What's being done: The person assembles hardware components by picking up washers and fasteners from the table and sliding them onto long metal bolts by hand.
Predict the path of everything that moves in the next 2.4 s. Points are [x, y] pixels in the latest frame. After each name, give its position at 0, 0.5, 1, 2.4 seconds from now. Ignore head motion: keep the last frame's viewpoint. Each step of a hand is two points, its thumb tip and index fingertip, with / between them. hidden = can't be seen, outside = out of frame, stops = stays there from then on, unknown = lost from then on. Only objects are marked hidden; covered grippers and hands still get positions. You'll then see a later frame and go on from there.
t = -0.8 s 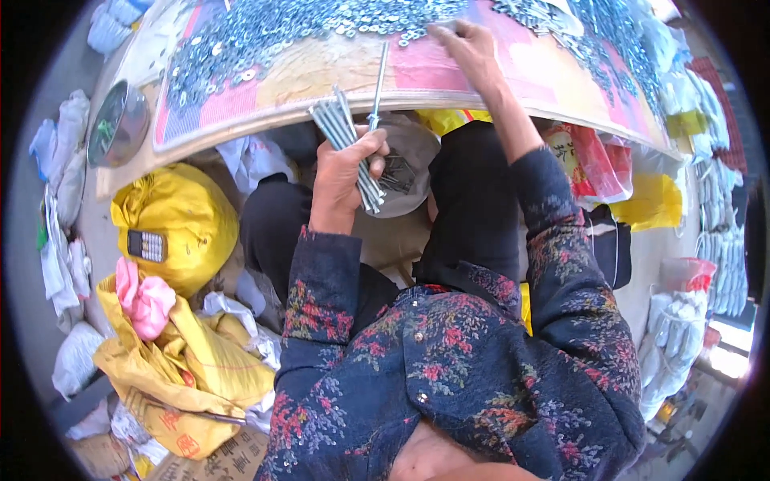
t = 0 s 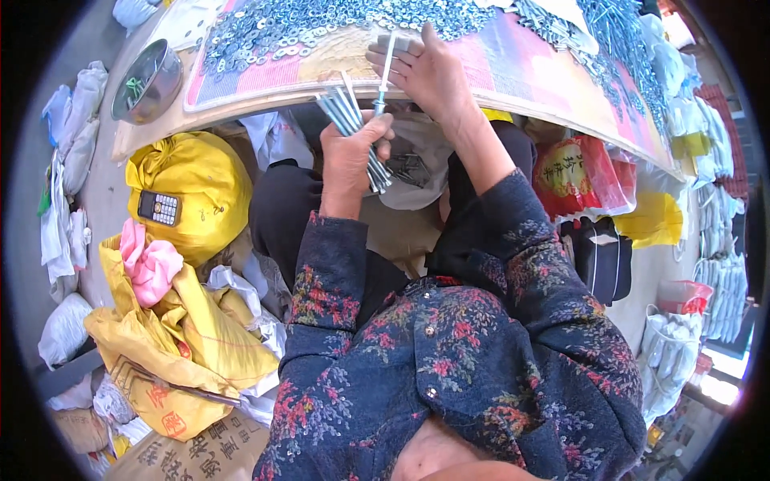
bundle of long metal bolts: [354, 136] [325, 135] [329, 129] [371, 148]
single long bolt with washers: [385, 76] [338, 71] [336, 70] hidden
left hand: [386, 118]/[384, 117] [350, 110]/[349, 109] [357, 106]/[356, 107] [402, 148]/[400, 143]
right hand: [418, 31]/[380, 41] [380, 83]/[380, 70] [337, 150]/[341, 120] [397, 101]/[395, 109]

